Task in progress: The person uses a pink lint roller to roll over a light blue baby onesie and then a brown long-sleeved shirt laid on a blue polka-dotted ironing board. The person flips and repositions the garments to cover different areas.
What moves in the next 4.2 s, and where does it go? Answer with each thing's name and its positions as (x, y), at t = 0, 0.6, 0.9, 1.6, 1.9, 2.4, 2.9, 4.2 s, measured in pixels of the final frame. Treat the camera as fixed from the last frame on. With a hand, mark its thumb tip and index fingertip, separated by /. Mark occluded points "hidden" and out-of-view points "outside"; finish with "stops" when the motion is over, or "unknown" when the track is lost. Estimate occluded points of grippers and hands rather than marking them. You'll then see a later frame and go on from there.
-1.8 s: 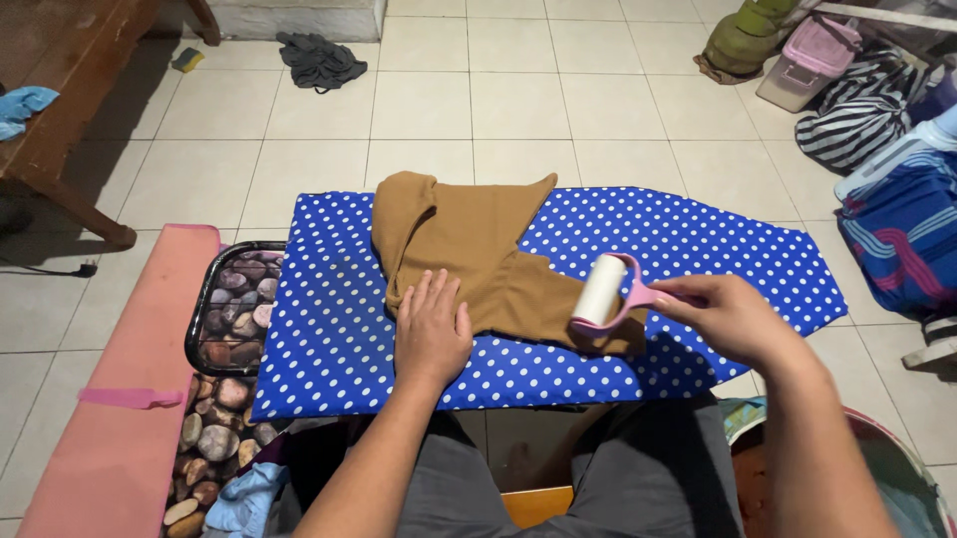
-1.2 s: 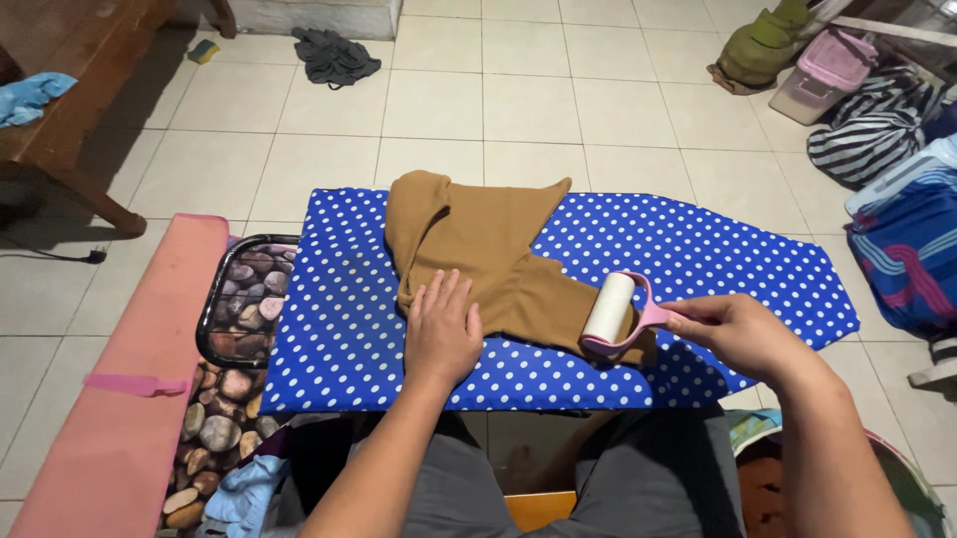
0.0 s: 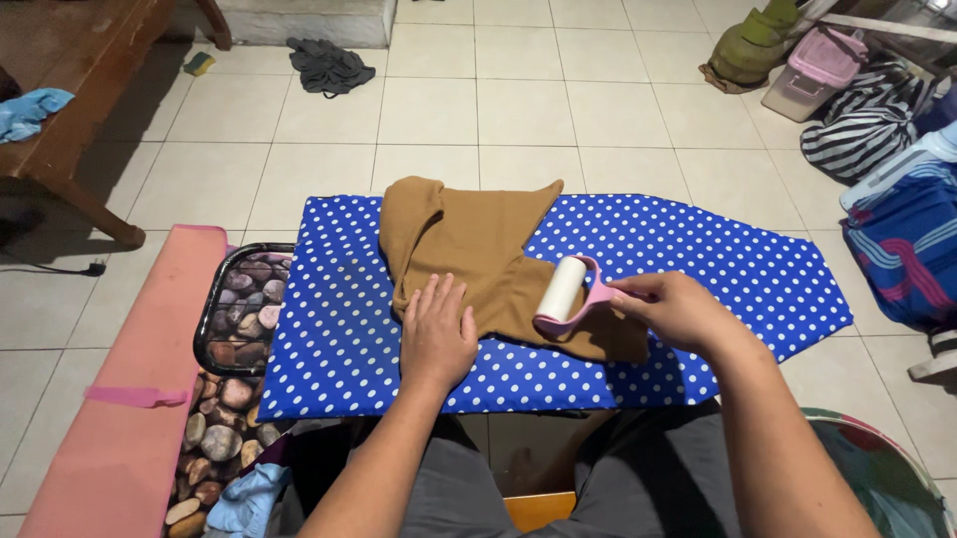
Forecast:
pink lint roller: (579, 294) (578, 293) (608, 306) (529, 292) (556, 302) (529, 293) (531, 296) (560, 310)
right hand: (612, 300)/(610, 289) (614, 301)/(610, 290) (640, 313)/(639, 304) (559, 297)/(558, 284) (592, 308)/(588, 294) (558, 299)/(558, 290) (561, 303)/(558, 291) (594, 320)/(587, 302)

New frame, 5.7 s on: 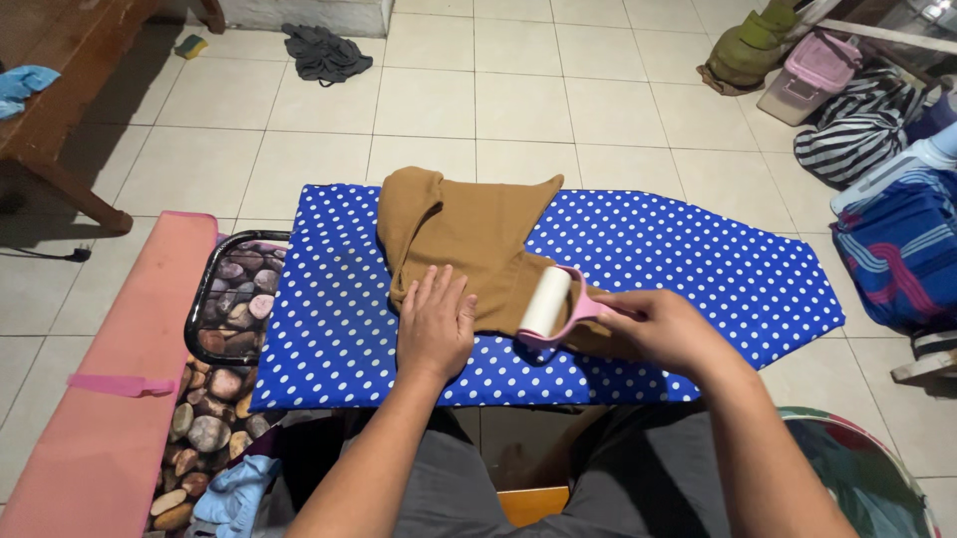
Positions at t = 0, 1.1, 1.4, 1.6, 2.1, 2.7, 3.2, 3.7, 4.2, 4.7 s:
pink lint roller: (562, 305) (568, 295) (546, 284) (563, 293) (640, 327) (654, 336) (678, 305) (625, 279) (563, 255) (604, 313)
brown long-sleeved shirt: (477, 253) (477, 253) (477, 253) (477, 253) (477, 253) (477, 253) (479, 255) (491, 258) (470, 262) (487, 289)
left hand: (471, 297)/(461, 278) (469, 299)/(460, 278) (468, 300)/(458, 278) (468, 301)/(458, 279) (467, 303)/(457, 279) (484, 336)/(478, 298) (469, 292)/(483, 274) (524, 325)/(547, 302) (520, 339)/(547, 312) (481, 391)/(465, 380)
right hand: (600, 316)/(593, 298) (599, 302)/(603, 294) (576, 295)/(575, 282) (595, 305)/(595, 292) (681, 342)/(679, 334) (695, 361)/(692, 350) (656, 371)/(668, 365) (597, 346)/(608, 332) (559, 309)/(567, 301) (620, 349)/(622, 348)

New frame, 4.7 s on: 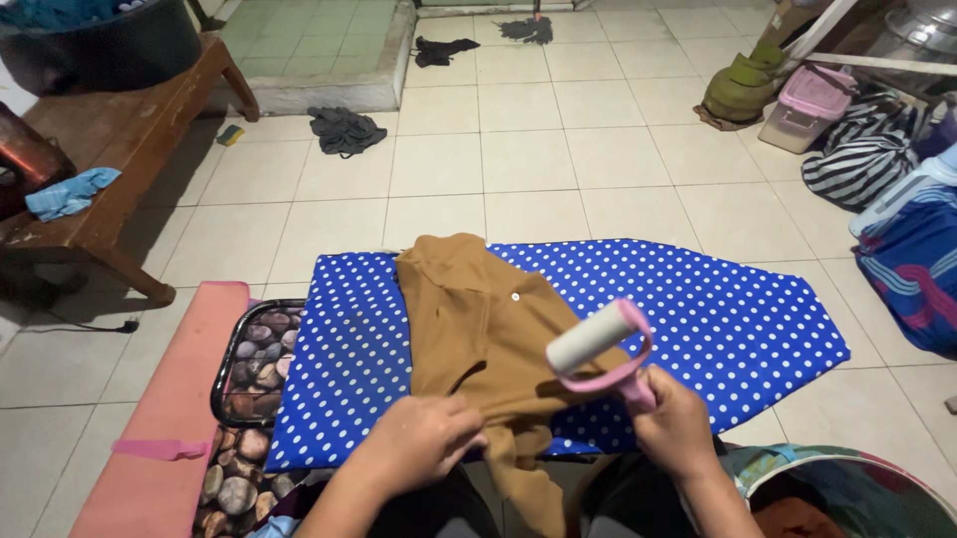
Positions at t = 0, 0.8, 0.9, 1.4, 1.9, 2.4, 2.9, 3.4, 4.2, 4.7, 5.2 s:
pink lint roller: (606, 357) (854, 218) (924, 140) outside (710, 152) (622, 356) (657, 329) (691, 315) (675, 336) (533, 333) (609, 339)
brown long-sleeved shirt: (486, 341) (493, 304) (526, 248) (504, 171) (528, 208) (528, 324) (527, 325) (526, 331) (522, 338) stops
left hand: (483, 442)/(467, 432) (358, 243)/(363, 214) (337, 119)/(321, 119) outside (423, 211)/(449, 199) (456, 377)/(420, 363) (492, 410)/(476, 372) (487, 437)/(479, 429) (468, 488)/(457, 489) (512, 351)/(474, 303) (495, 380)/(463, 328)
right hand: (624, 392)/(627, 391) (770, 263)/(792, 273) (854, 202)/(865, 198) outside (713, 210)/(719, 210) (651, 396)/(655, 394) (668, 369)/(680, 354) (669, 374)/(680, 370) (674, 384)/(697, 371) (561, 349)/(565, 319) (643, 341)/(641, 321)

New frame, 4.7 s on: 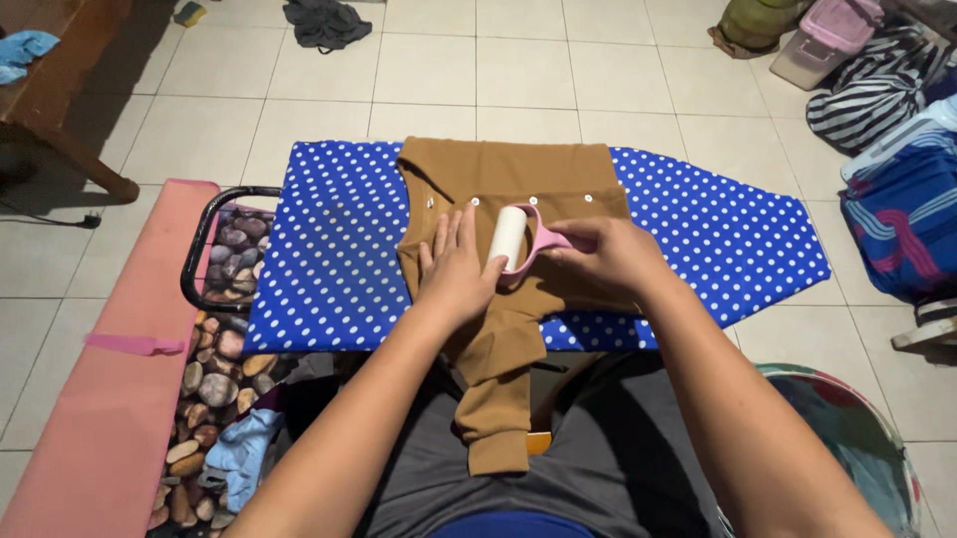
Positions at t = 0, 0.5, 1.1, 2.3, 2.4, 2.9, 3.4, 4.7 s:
pink lint roller: (523, 241) (599, 253) (478, 260) (441, 265) (455, 263) (617, 254) (495, 252) (494, 238)
left hand: (499, 260)/(462, 208) (479, 288)/(449, 234) (483, 325)/(422, 231) (455, 335)/(390, 229) (455, 335)/(398, 232) (460, 331)/(406, 238) (462, 327)/(402, 242) (459, 338)/(397, 242)
right hand: (550, 257)/(557, 229) (634, 255)/(634, 237) (508, 256)/(509, 237) (476, 265)/(472, 243) (488, 263)/(483, 242) (657, 257)/(649, 239) (524, 253)/(525, 229) (525, 238)/(523, 219)

